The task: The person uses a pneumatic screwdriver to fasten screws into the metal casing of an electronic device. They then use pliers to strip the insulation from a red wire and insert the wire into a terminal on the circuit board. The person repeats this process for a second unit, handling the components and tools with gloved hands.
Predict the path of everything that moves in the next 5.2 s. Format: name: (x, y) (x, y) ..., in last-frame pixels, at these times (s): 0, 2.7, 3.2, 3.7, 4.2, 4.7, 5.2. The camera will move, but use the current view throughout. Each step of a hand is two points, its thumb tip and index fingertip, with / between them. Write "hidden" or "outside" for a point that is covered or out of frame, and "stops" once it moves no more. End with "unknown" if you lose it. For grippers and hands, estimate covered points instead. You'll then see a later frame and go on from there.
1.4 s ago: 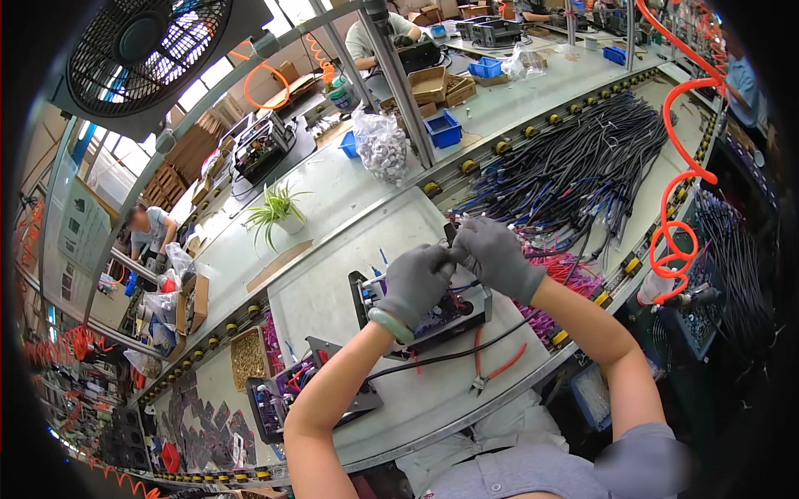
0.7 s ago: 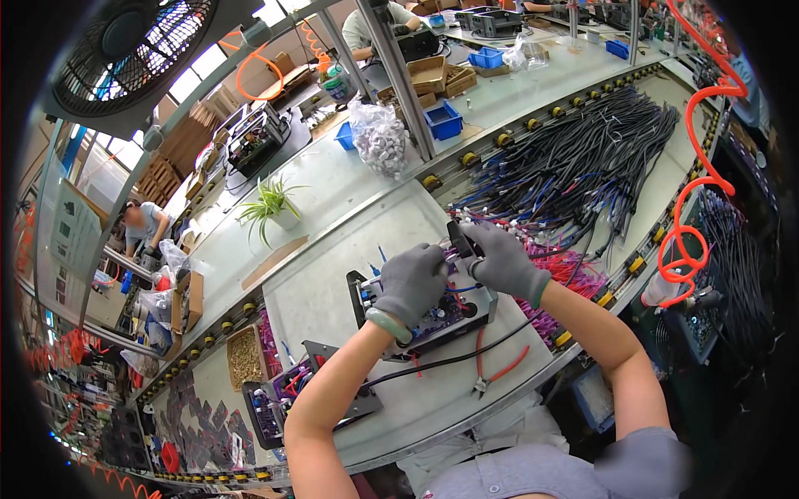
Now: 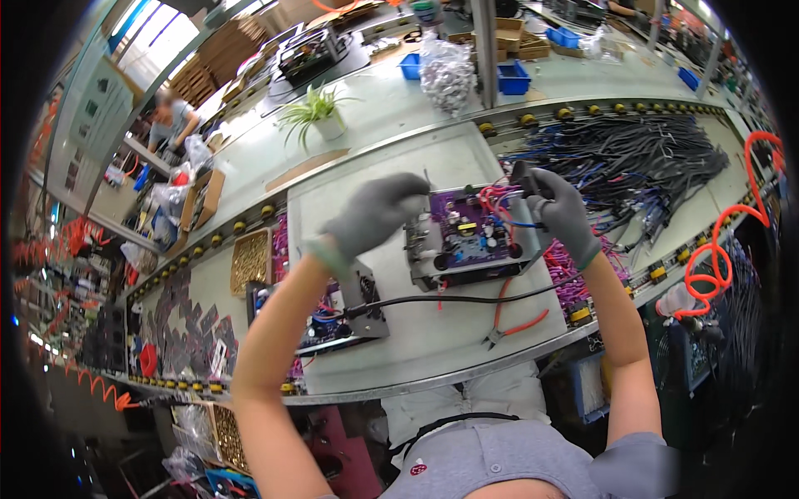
silver pneumatic screwdriver with orange coiled hose: (699, 324) hidden hidden (546, 253) (427, 306) (431, 300) (453, 328)
left hand: (419, 202)/(424, 189) (220, 440)/(221, 434) (221, 437)/(222, 435) (246, 416)/(242, 412) (415, 352)/(422, 360) (403, 349)/(417, 354) (403, 333)/(413, 348)

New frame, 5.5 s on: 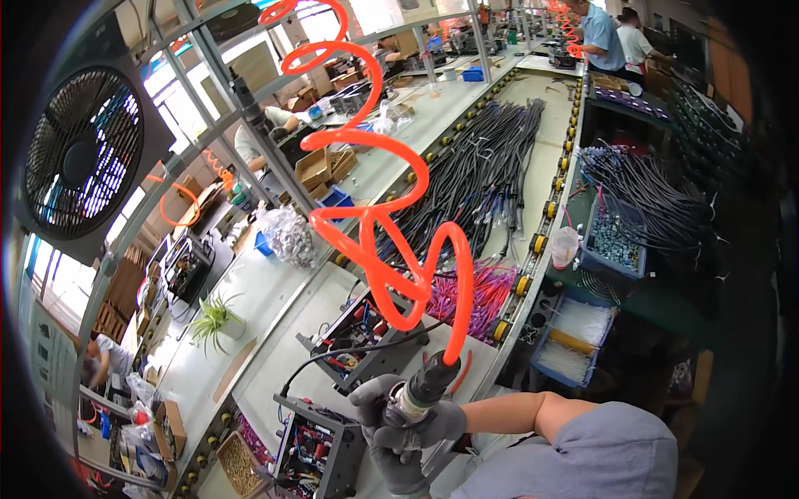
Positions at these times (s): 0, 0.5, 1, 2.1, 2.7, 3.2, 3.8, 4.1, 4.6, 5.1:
black open metal device chassis with circuit board and power cord: (318, 455) (318, 455) (318, 455) (318, 455) (318, 455) (318, 455) (318, 455) (318, 455) (318, 458) (301, 467)
silver pneumatic screwdriver with orange coiled hose: (402, 409) (421, 361) (374, 362) (384, 373) (392, 369) (383, 380) (361, 371) (303, 387) (271, 409) (239, 445)
left hand: (370, 433)/(384, 428) (365, 443)/(386, 435) (299, 493)/(314, 493) (294, 460)/(300, 462) (298, 467)/(297, 465) (302, 468)/(309, 472) (314, 475)/(305, 473) (308, 463)/(305, 464) (310, 463)/(310, 465) (279, 475)/(281, 467)
right hand: (380, 440)/(354, 398) (395, 385)/(370, 372) (373, 359)/(336, 331) (376, 373)/(351, 355) (383, 369)/(359, 355) (370, 382)/(352, 367) (351, 375)/(330, 358) (288, 407)/(272, 382) (261, 439)/(250, 420) (248, 469)/(238, 456)

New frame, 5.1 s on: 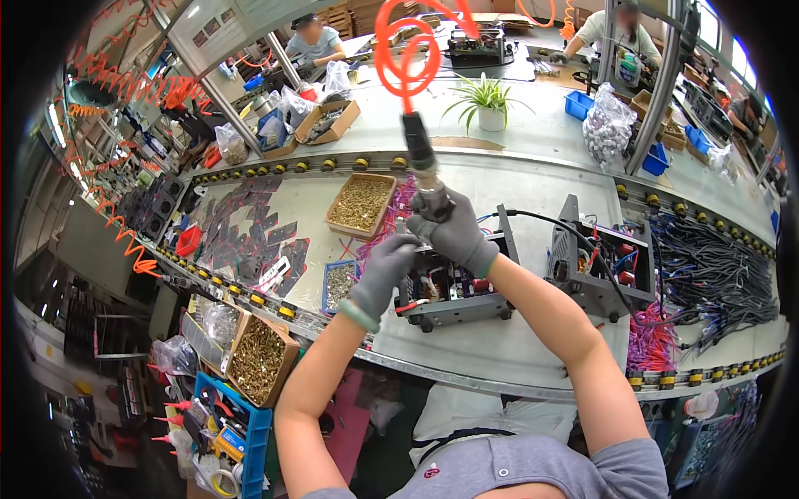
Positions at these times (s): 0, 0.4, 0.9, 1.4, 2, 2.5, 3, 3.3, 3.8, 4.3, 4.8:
silver pneumatic screwdriver with orange coiled hose: (431, 197) (461, 208) (587, 335) (596, 360) (616, 327) (621, 328) (602, 301) (535, 253) (461, 258) (527, 254) (514, 255)
left hand: (415, 252)/(421, 248) (382, 330)/(390, 326) (463, 335)/(481, 341) (472, 331)/(489, 338) (401, 321)/(402, 319) (439, 283)/(425, 285) (436, 298)/(431, 299) (442, 300)/(436, 299) (446, 298)/(438, 293) (438, 302)/(432, 303) (442, 301)/(432, 302)
right hand: (409, 221)/(413, 202) (426, 232)/(431, 205) (553, 355)/(554, 304) (563, 382)/(568, 328) (616, 337)/(616, 267) (606, 337)/(605, 276) (581, 309)/(577, 258) (497, 260)/(506, 231) (427, 279)/(435, 249) (479, 271)/(489, 235) (464, 272)/(474, 238)

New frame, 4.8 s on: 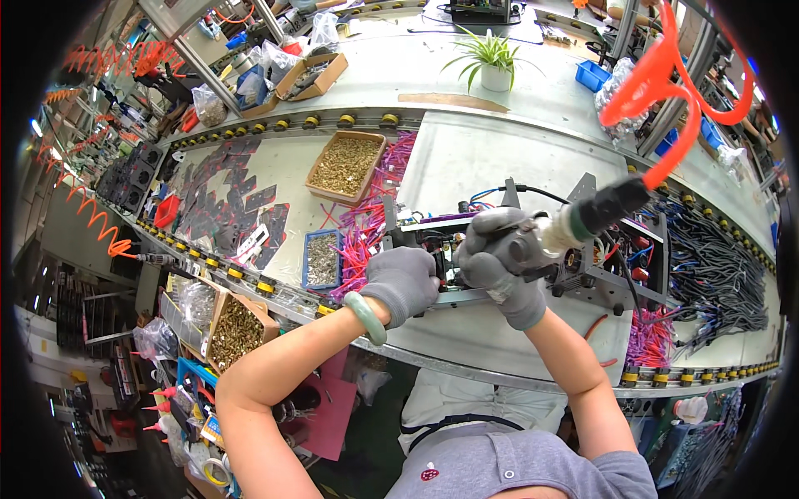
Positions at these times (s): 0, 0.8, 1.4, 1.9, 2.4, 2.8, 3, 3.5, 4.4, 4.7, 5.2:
silver pneumatic screwdriver with orange coiled hose: (527, 246) (554, 255) (621, 260) (629, 284) (650, 313) (681, 365) (684, 388) (699, 397) (711, 391) (709, 376) (710, 375)
left hand: (434, 283)/(423, 284) (436, 278)/(427, 254) (421, 267)/(411, 252) (416, 251)/(412, 245) (497, 329)/(509, 324) (558, 348)/(562, 354) (571, 337)/(579, 349) (606, 332)/(608, 334) (594, 241)/(581, 237) (581, 262)/(573, 243) (563, 250)/(552, 240)
right hand: (465, 263)/(478, 220) (480, 270)/(487, 222) (595, 262)/(592, 236) (612, 302)/(594, 270) (635, 324)/(626, 291) (664, 375)/(668, 326) (671, 395)/(683, 348) (709, 398)/(715, 358) (710, 390)/(718, 351) (711, 374)/(715, 339) (710, 374)/(713, 340)

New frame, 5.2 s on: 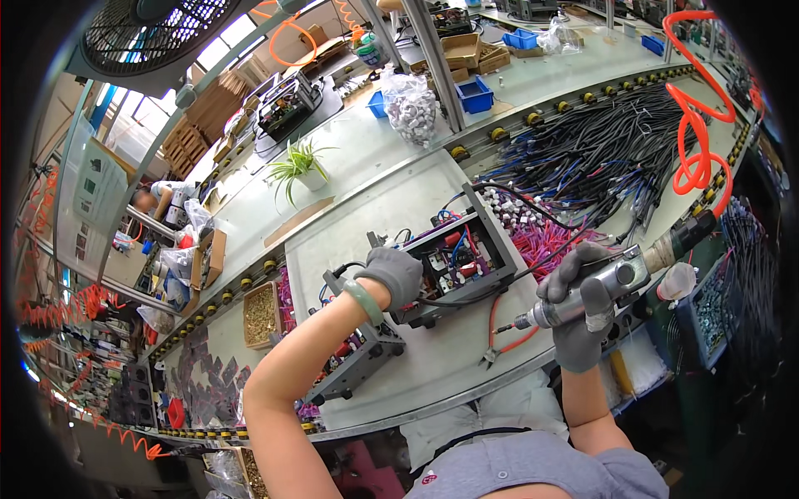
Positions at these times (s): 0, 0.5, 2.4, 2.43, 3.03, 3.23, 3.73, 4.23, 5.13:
silver pneumatic screwdriver with orange coiled hose: (604, 282) (568, 245) (543, 314) (544, 315) (561, 332) (599, 323) (631, 308) (613, 293) (597, 274)
left hand: (413, 281)/(403, 280) (429, 257)/(424, 252) (443, 335)/(458, 327) (448, 335)/(460, 327) (447, 342)/(468, 348) (476, 333)/(464, 300) (386, 170)/(385, 169) (428, 291)/(435, 280) (428, 296)/(425, 296)
right hand: (595, 287)/(583, 245) (549, 249)/(537, 208) (523, 331)/(502, 268) (529, 334)/(511, 274) (546, 372)/(528, 304) (604, 345)/(596, 271) (636, 308)/(624, 257) (619, 286)/(602, 244) (587, 276)/(576, 238)

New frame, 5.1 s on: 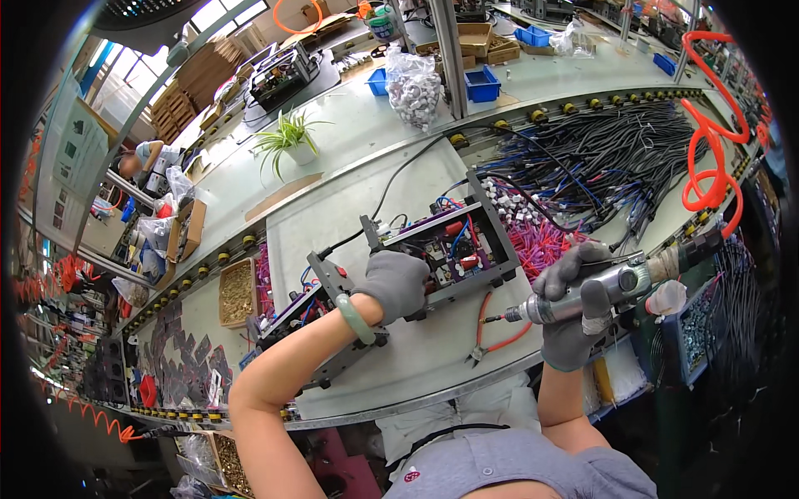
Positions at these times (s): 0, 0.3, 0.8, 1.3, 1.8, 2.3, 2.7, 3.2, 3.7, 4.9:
black open metal device chassis with circuit board and power cord: (317, 327) (317, 327) (317, 327) (317, 327) (329, 324) (267, 304) (306, 295) stops
black open metal device chassis with circuit board and power cord: (446, 251) (442, 250) (440, 252) (427, 275) (444, 248) (389, 225) (405, 211) stops
silver pneumatic screwdriver with orange coiled hose: (608, 287) (587, 268) (470, 243) (511, 232) (396, 258) (425, 264) (504, 240) (418, 325) (462, 383) (490, 351)
left hand: (418, 287)/(415, 286) (424, 284)/(421, 283) (427, 284)/(420, 282) (382, 275)/(372, 250) (275, 332)/(253, 302) (248, 337)/(225, 341) (378, 359)/(335, 354) (374, 321)/(348, 317) (274, 377)/(267, 373) (408, 347)/(406, 341)
right hand: (599, 289)/(588, 247) (568, 270)/(561, 228) (424, 258)/(432, 228) (461, 257)/(452, 223) (384, 244)/(387, 249) (417, 267)/(414, 256) (493, 229)/(490, 223) (407, 346)/(398, 328) (462, 391)/(431, 352) (486, 339)/(475, 330)

